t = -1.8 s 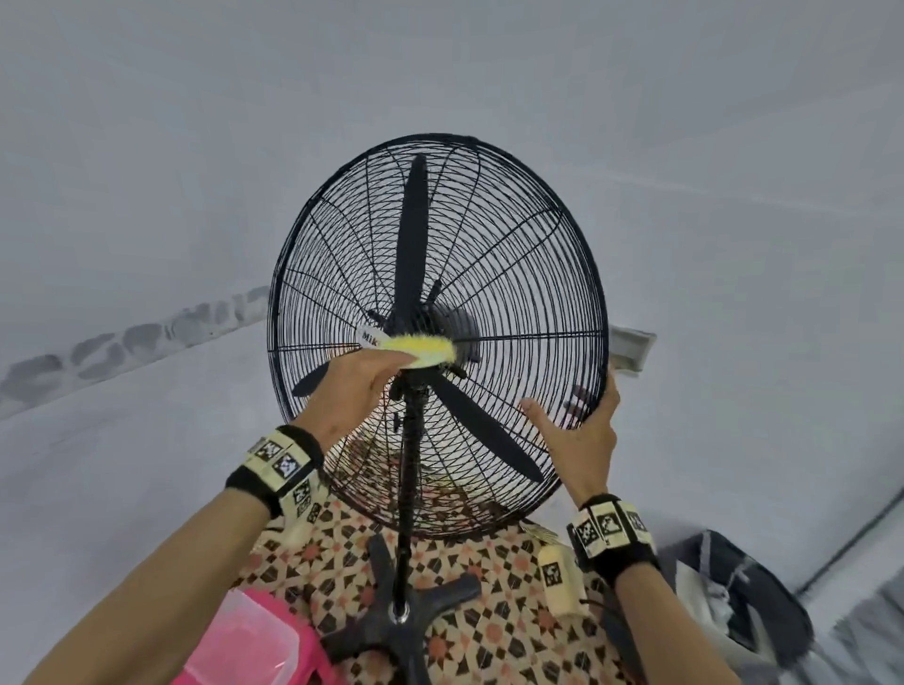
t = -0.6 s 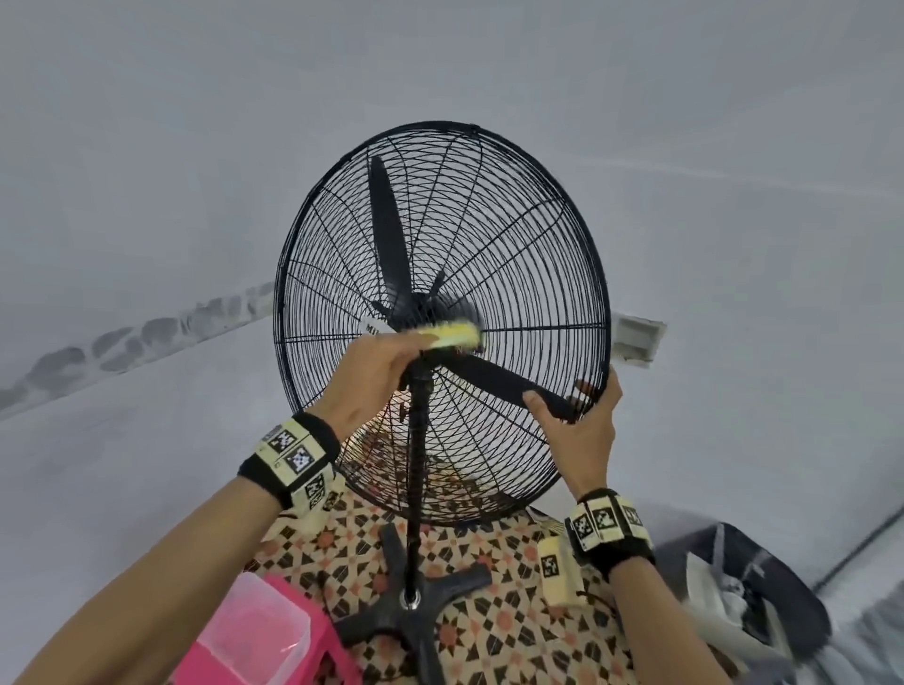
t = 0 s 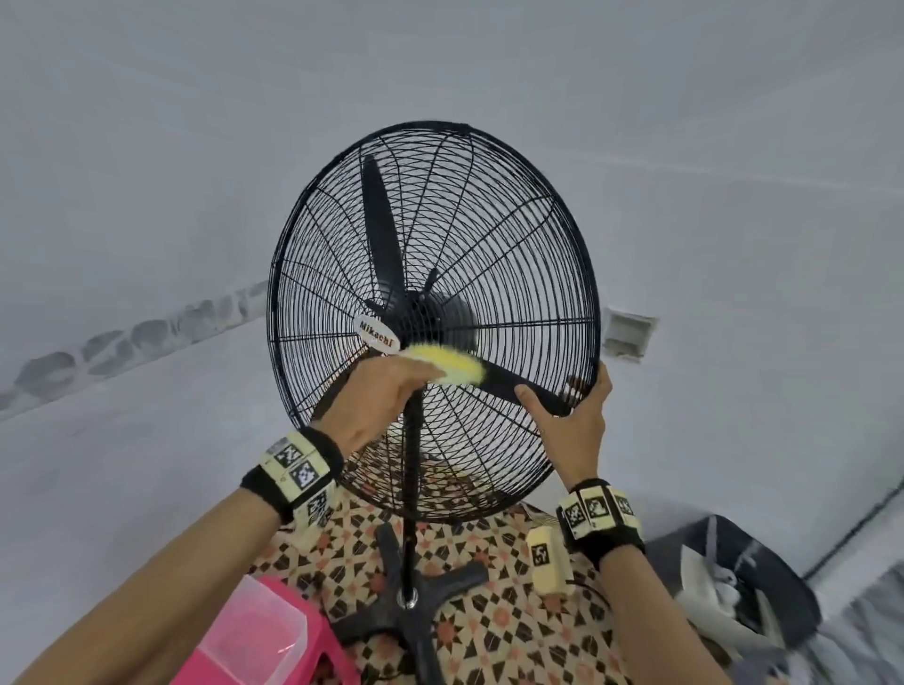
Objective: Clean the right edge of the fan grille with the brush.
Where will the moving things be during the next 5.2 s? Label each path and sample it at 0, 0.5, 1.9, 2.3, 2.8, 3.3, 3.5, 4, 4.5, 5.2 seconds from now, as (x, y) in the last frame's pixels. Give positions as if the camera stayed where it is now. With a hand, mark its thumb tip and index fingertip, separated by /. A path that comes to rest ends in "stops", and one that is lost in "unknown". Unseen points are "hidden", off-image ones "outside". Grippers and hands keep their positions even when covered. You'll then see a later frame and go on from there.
pale green brush with yellow bristles: (444, 364) (450, 379) (467, 336) (483, 327) (494, 396) (499, 397) (489, 383) (507, 362) (507, 401) (530, 330)
left hand: (417, 382)/(440, 370) (421, 390)/(442, 370) (437, 365)/(464, 344) (455, 358)/(482, 336) (455, 395)/(489, 382) (467, 389)/(499, 373) (471, 383)/(494, 336) (464, 372)/(486, 355) (459, 394)/(488, 395) (489, 342)/(510, 322)
right hand: (523, 386)/(596, 359) (522, 388)/(595, 361) (543, 373)/(588, 361) (543, 371)/(584, 365) (574, 371)/(589, 366) (550, 375)/(595, 351) (504, 392)/(507, 379) (585, 378)/(580, 372) (594, 394)/(591, 377) (588, 392)/(571, 377)

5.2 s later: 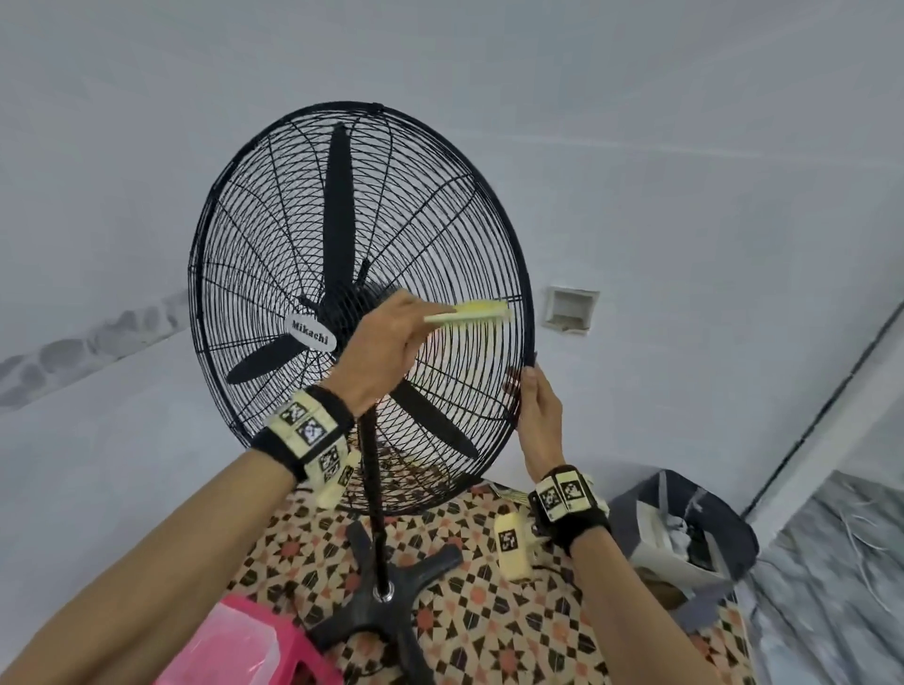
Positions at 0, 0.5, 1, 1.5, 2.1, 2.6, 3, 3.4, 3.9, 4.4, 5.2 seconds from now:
pale green brush with yellow bristles: (468, 312) (473, 366) (465, 403) (481, 408) (479, 306) (485, 305) (492, 290) (508, 296) (518, 305) (524, 389) (502, 380)
black pedestal fan with wire grille: (357, 311) (361, 313) (365, 314) (367, 318) (370, 319) (375, 323) (372, 322) (373, 324) (372, 323) stops
left hand: (428, 328)/(447, 306) (424, 369)/(450, 357) (420, 411)/(445, 398) (434, 422)/(460, 408) (444, 318)/(445, 309) (446, 323)/(455, 307) (453, 298)/(462, 289) (462, 315)/(476, 300) (474, 334)/(488, 309) (474, 408)/(492, 389) (436, 346)/(476, 292)
right hand: (530, 369)/(514, 356) (529, 365)/(515, 352) (529, 368)/(510, 362) (533, 374)/(515, 357) (521, 375)/(506, 356) (512, 381)/(499, 361) (501, 384)/(496, 362) (503, 385)/(499, 364) (502, 391)/(498, 366) (530, 396)/(508, 376) (511, 391)/(522, 401)

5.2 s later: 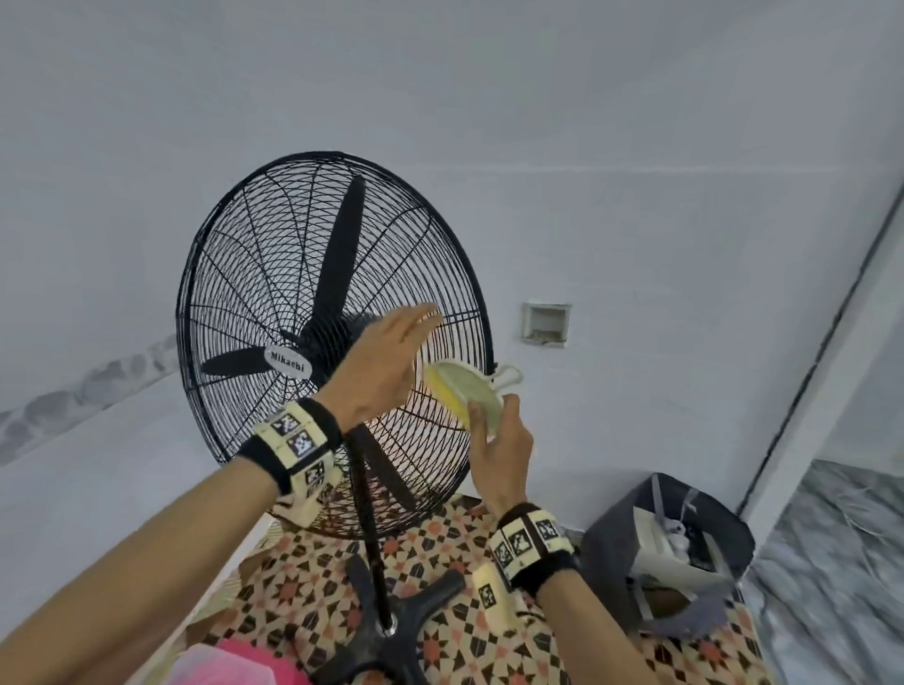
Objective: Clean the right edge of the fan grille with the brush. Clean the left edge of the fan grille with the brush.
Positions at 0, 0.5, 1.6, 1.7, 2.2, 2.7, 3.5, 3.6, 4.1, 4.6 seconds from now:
pale green brush with yellow bristles: (466, 391) (517, 388) (491, 238) (483, 233) (478, 239) (484, 236) (484, 248) (470, 259) (460, 271) (466, 263)
black pedestal fan with wire grille: (335, 345) (334, 338) (338, 325) (338, 325) (334, 322) (336, 324) (335, 325) (335, 325) (338, 325) (338, 334)
left hand: (403, 366)/(436, 312) (392, 337)/(417, 294) (410, 307)/(415, 270) (409, 307)/(415, 270) (410, 309)/(416, 272) (408, 308)/(413, 271) (410, 304)/(417, 273) (409, 304)/(416, 274) (388, 273)/(372, 238) (388, 271)/(372, 243)
right hand: (475, 401)/(487, 410) (522, 397)/(532, 398) (487, 239)/(507, 234) (483, 236)/(500, 227) (479, 233)/(484, 236) (488, 232)/(492, 232) (498, 248)/(505, 245) (489, 260)/(492, 253) (479, 273)/(488, 263) (480, 270)/(495, 262)

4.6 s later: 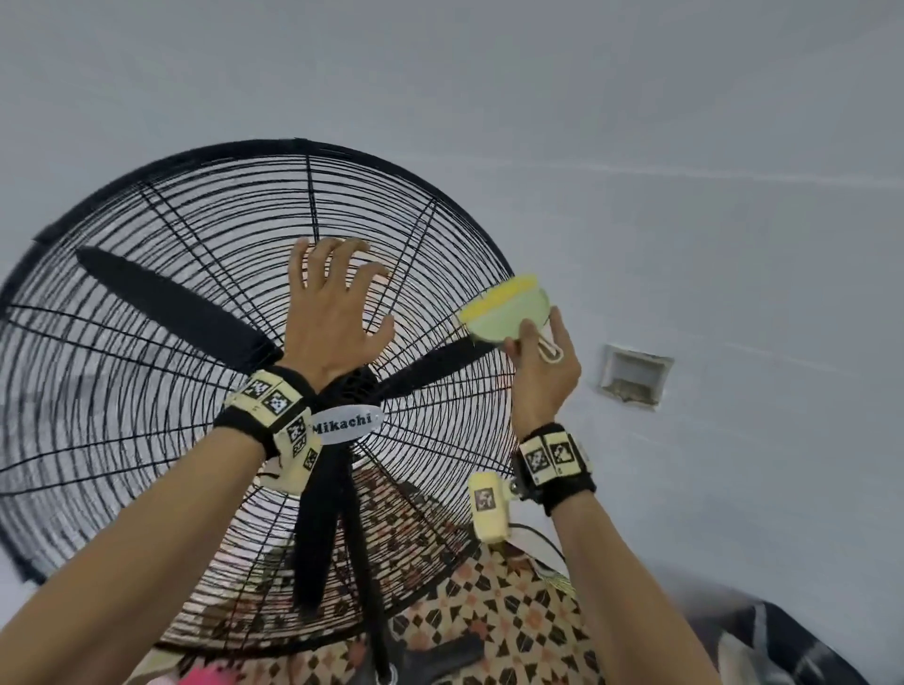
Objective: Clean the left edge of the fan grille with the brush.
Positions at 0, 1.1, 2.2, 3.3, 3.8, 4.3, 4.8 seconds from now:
pale green brush with yellow bristles: (507, 312) (485, 336) (457, 368) (383, 429) (400, 399) (365, 396) (386, 395)
left hand: (389, 315)/(373, 273) (385, 317)/(369, 273) (360, 311)/(368, 272) (351, 311)/(365, 271) (347, 313)/(361, 273) (351, 311)/(364, 276) (347, 302)/(359, 274)
right hand: (525, 328)/(553, 315) (500, 356)/(529, 339) (468, 391)/(498, 372) (404, 444)/(425, 409) (417, 412)/(440, 374) (373, 413)/(371, 380) (403, 393)/(421, 352)

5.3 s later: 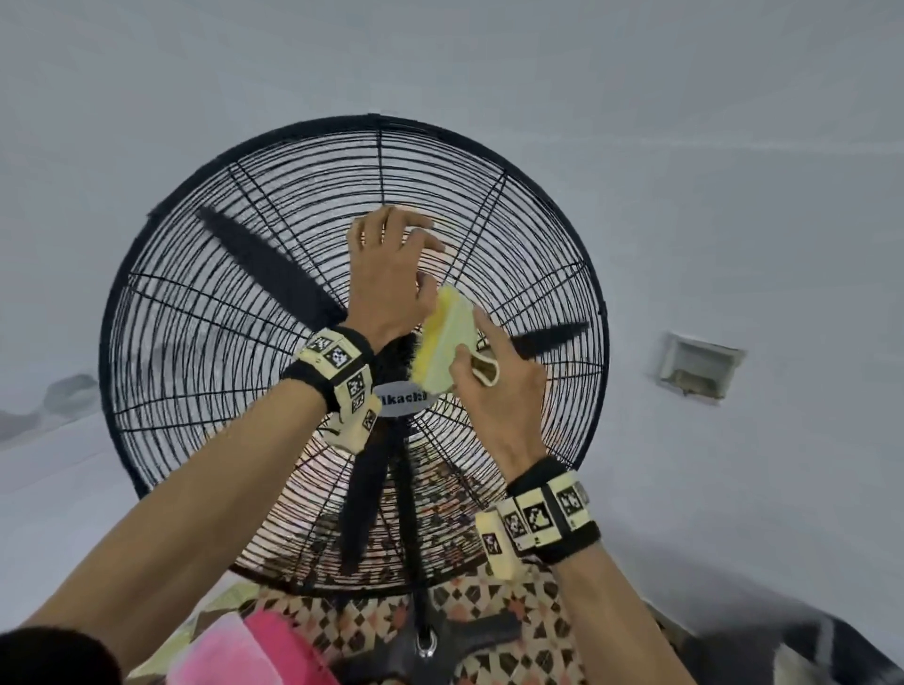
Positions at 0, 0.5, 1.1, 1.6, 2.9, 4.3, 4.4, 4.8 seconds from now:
pale green brush with yellow bristles: (446, 340) (484, 341) (490, 335) (488, 308) (507, 272) (534, 254) (516, 217) (526, 214)
left hand: (422, 277)/(433, 253) (429, 274)/(435, 252) (431, 275)/(436, 252) (438, 262)/(436, 250) (426, 267)/(432, 253) (463, 208)/(457, 160) (461, 201)/(451, 160) (466, 202)/(464, 160)
right hand: (466, 350)/(482, 309) (499, 335)/(519, 304) (508, 327)/(519, 297) (503, 301)/(519, 271) (523, 262)/(538, 234) (560, 231)/(571, 217) (542, 202)/(555, 184) (550, 199)/(559, 179)

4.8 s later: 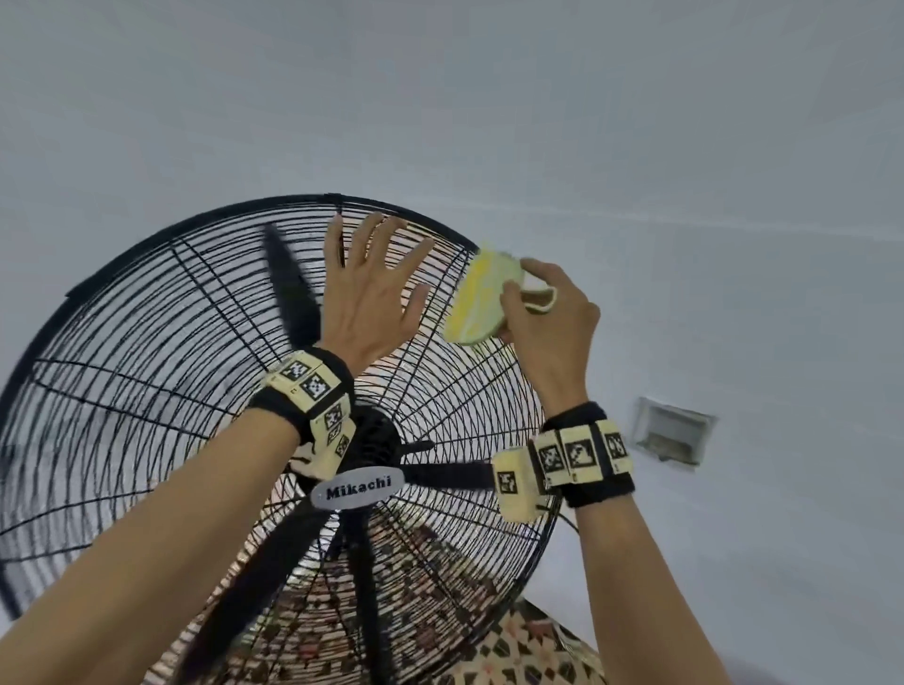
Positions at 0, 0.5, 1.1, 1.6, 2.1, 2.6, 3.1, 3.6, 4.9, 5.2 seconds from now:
pale green brush with yellow bristles: (484, 297) (482, 292) (540, 321) (542, 312) (558, 308) (561, 304) (565, 313) (555, 302) (500, 247) (506, 236)
left hand: (425, 281)/(424, 239) (419, 281)/(418, 239) (412, 282)/(413, 237) (412, 287)/(417, 238) (413, 288)/(417, 240) (414, 292)/(419, 242) (409, 290)/(415, 241) (407, 292)/(413, 242) stops
right hand: (508, 284)/(517, 263) (510, 279)/(518, 259) (556, 280)/(569, 282) (566, 273)/(570, 281) (578, 266)/(580, 286) (577, 264)/(589, 281) (579, 285)/(589, 301) (575, 285)/(580, 292) (534, 219)/(529, 238) (546, 222)/(544, 222)

